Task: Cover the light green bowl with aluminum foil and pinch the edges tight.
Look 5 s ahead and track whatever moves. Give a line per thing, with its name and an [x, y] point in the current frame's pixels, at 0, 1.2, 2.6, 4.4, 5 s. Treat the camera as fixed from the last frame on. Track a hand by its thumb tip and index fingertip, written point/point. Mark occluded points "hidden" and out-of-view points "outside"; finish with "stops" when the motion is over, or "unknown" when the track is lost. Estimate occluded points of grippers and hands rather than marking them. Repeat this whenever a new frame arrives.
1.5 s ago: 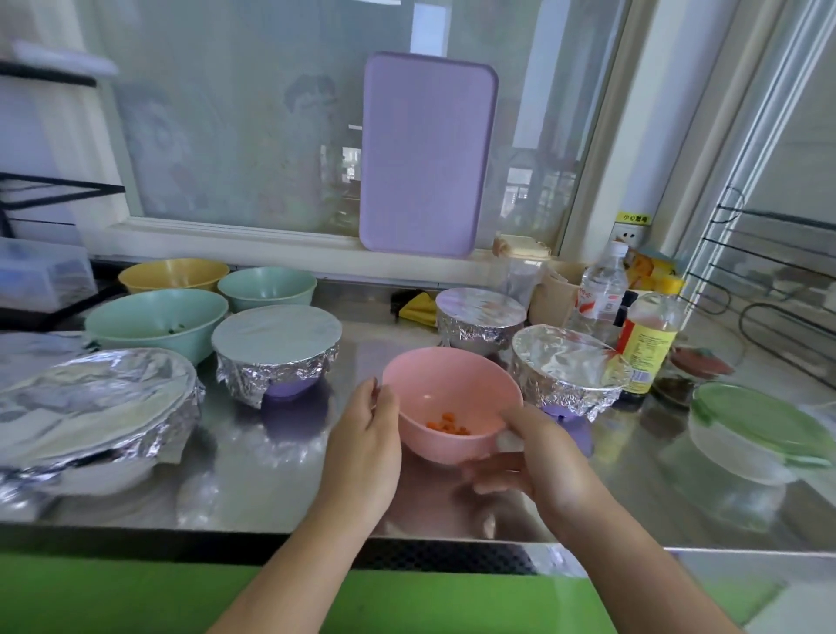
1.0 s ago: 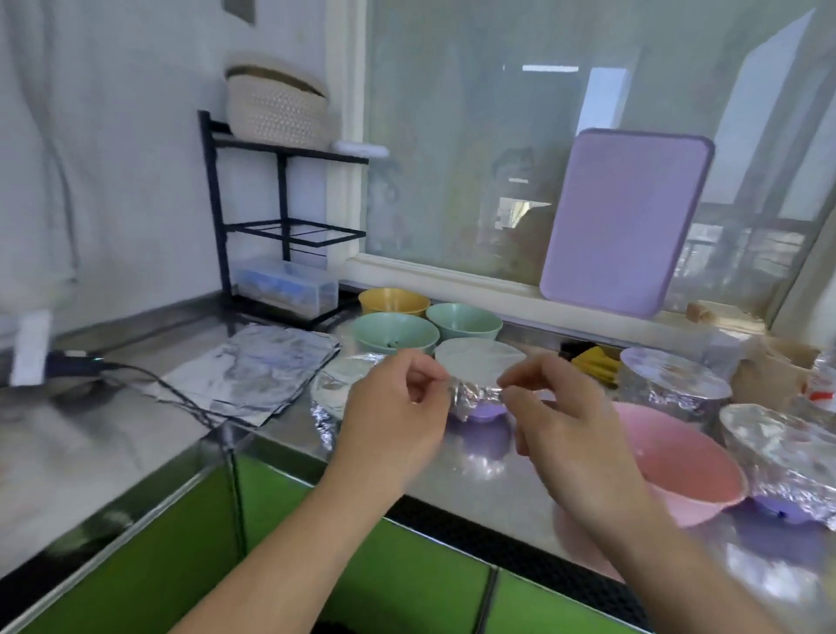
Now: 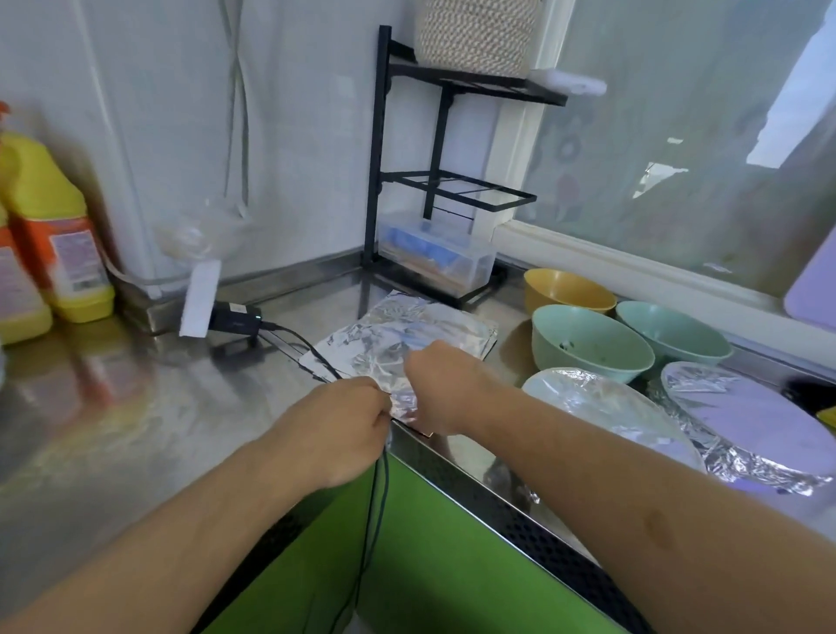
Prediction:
aluminum foil sheet: [398, 342] [374, 285] outside [820, 580] outside
left hand: [376, 413]/[380, 430] [411, 313]/[401, 300] outside outside outside
right hand: [426, 405]/[428, 387] [603, 320]/[595, 321] outside outside outside

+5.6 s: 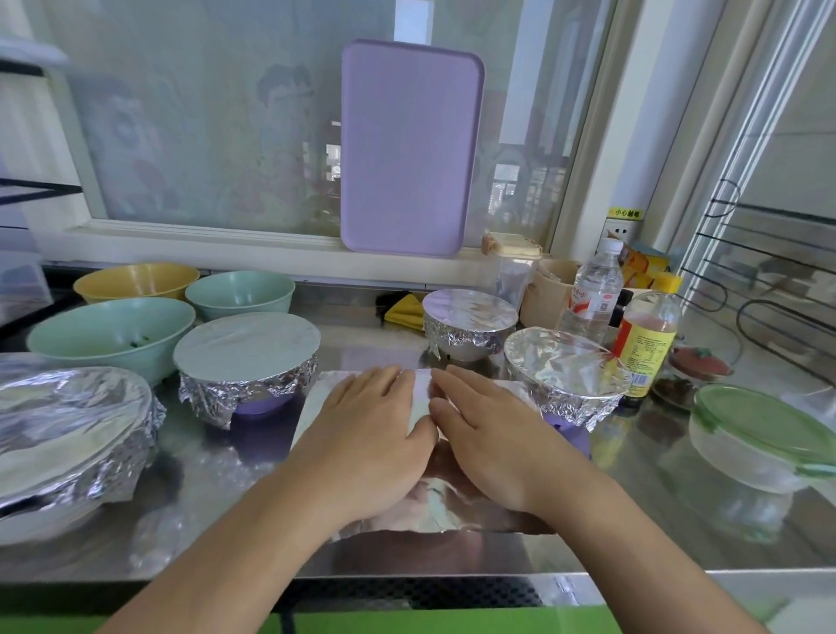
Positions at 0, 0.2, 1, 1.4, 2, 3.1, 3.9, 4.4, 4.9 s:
aluminum foil sheet: [425, 444] [430, 449] [431, 464] [425, 454] [417, 453] [421, 458] [438, 445] [429, 456] [415, 439]
left hand: [425, 410]/[413, 406] [424, 408]/[405, 411] [423, 412]/[417, 359] [479, 489]/[412, 373] [482, 515]/[405, 371] [485, 505]/[410, 376] [442, 389]/[417, 411] [434, 395]/[417, 378] [419, 433]/[373, 367]
right hand: [442, 398]/[441, 420] [449, 400]/[449, 409] [428, 396]/[414, 389] [432, 402]/[432, 397] [430, 412]/[427, 391] [421, 398]/[420, 406] [459, 412]/[466, 414] [433, 385]/[422, 394] [443, 395]/[435, 385]

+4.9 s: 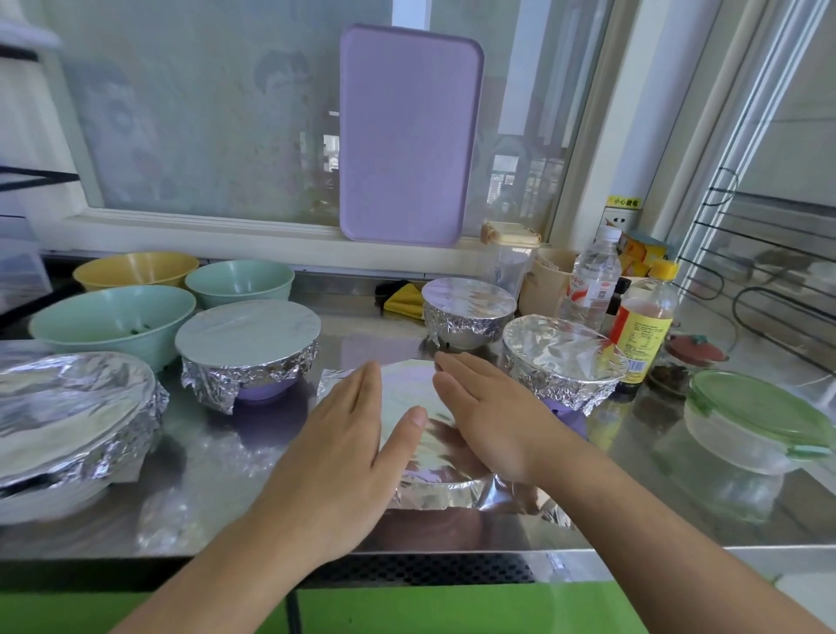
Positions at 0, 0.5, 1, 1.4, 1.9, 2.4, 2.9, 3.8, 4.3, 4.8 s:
aluminum foil sheet: [415, 421] [435, 435] [434, 435] [439, 431] [426, 430] [430, 412] [418, 423] [425, 424] [435, 424] [433, 425]
left hand: [420, 412]/[374, 351] [435, 370]/[409, 365] [431, 375]/[402, 358] [433, 380]/[402, 349] [418, 376]/[388, 355] [454, 410]/[393, 361] [460, 443]/[386, 355] [483, 493]/[395, 361] [468, 507]/[391, 350] [460, 516]/[405, 349]
right hand: [443, 378]/[435, 370] [453, 387]/[456, 406] [458, 404]/[462, 405] [466, 409]/[479, 417] [446, 398]/[462, 408] [466, 407]/[467, 414] [432, 364]/[432, 382] [440, 422]/[456, 351] [424, 500]/[462, 349] [441, 513]/[468, 348]

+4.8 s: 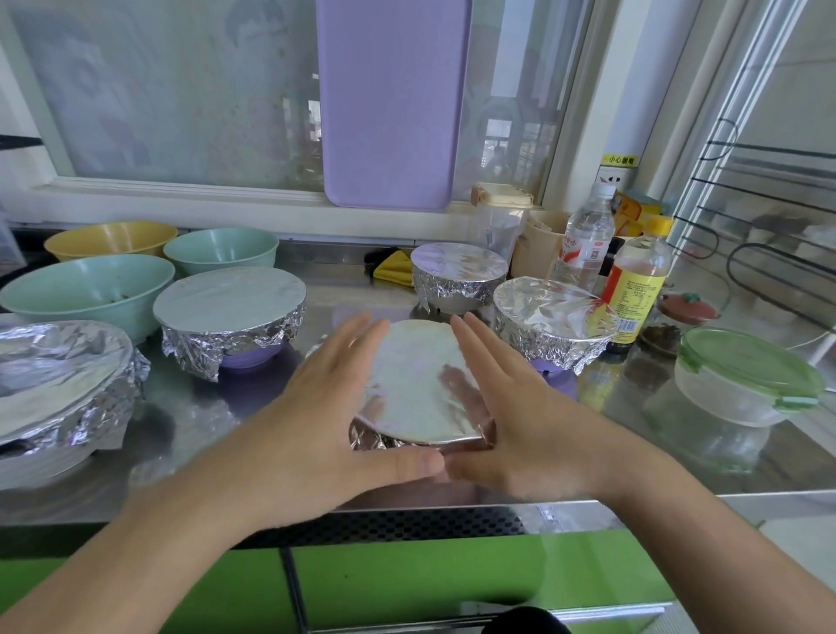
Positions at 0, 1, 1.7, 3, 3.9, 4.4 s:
aluminum foil sheet: [418, 382] [417, 381] [408, 391] [415, 408] [412, 381] [407, 361]
left hand: [445, 468]/[389, 306] [404, 444]/[399, 440] [382, 390]/[361, 367] [337, 340]/[364, 322] [407, 443]/[409, 448] [399, 413]/[400, 409]
right hand: [427, 469]/[454, 305] [441, 436]/[445, 438] [475, 384]/[453, 384] [514, 424]/[503, 417] [429, 438]/[430, 439] [446, 411]/[444, 400]

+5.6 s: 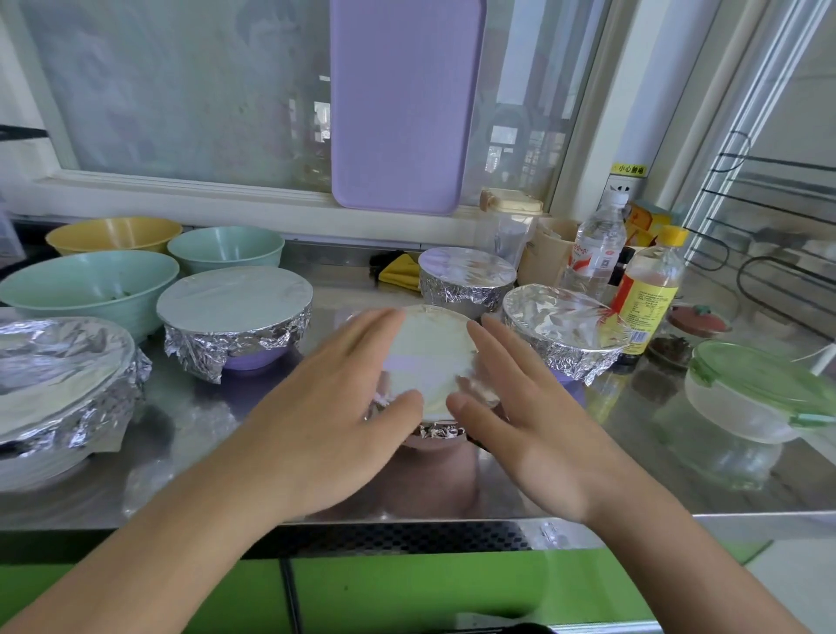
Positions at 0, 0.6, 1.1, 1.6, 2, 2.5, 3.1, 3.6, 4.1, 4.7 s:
aluminum foil sheet: [428, 366] [421, 366] [421, 383] [421, 372] [422, 375] [426, 389] [419, 379] [420, 377] [413, 379] [410, 383]
left hand: [427, 382]/[408, 296] [447, 382]/[404, 328] [434, 352]/[404, 356] [404, 353]/[379, 320] [408, 370]/[370, 349] [457, 422]/[396, 358] [430, 448]/[411, 446] [423, 448]/[409, 441] [424, 451]/[390, 467] [429, 481]/[425, 447]
right hand: [450, 395]/[472, 309] [436, 362]/[452, 360] [439, 338]/[425, 309] [452, 355]/[455, 329] [482, 373]/[474, 367] [495, 418]/[490, 408] [458, 428]/[467, 421] stops

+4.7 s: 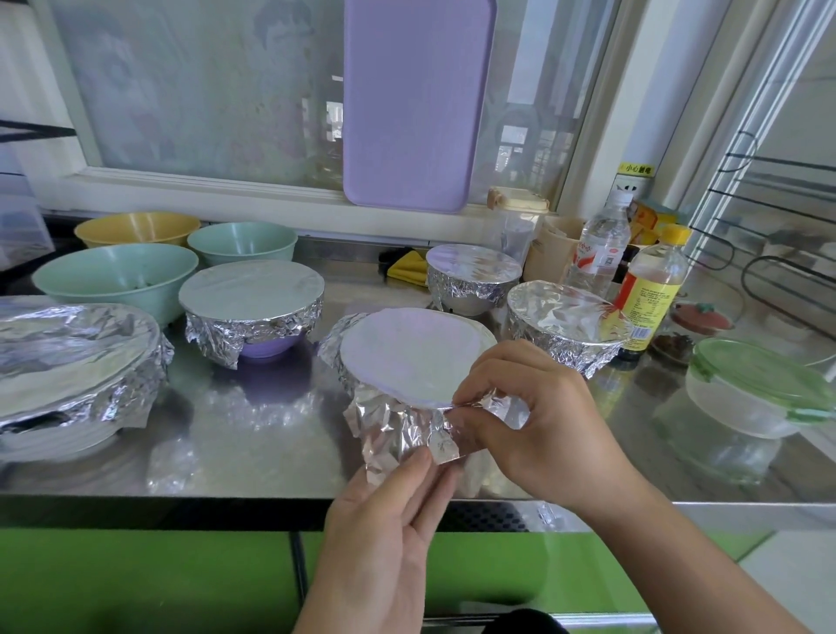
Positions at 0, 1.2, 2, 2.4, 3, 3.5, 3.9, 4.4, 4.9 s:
aluminum foil sheet: [415, 369] [414, 362] [414, 361] [428, 357] [426, 358] [430, 365] [451, 366] [431, 363] [429, 362]
left hand: [431, 459]/[429, 429] [400, 432]/[393, 409] [380, 408]/[373, 405] [367, 377]/[362, 364] [360, 363]/[356, 357] [348, 346]/[365, 334] [442, 396]/[442, 386] [436, 411]/[438, 420] [425, 415]/[429, 420]
right hand: [457, 413]/[465, 408] [450, 417]/[457, 405] [478, 356]/[470, 345] [516, 361]/[506, 378] [516, 328]/[512, 374] [511, 376]/[518, 387] [487, 417]/[498, 420] [479, 415]/[482, 418] [489, 407]/[485, 412]

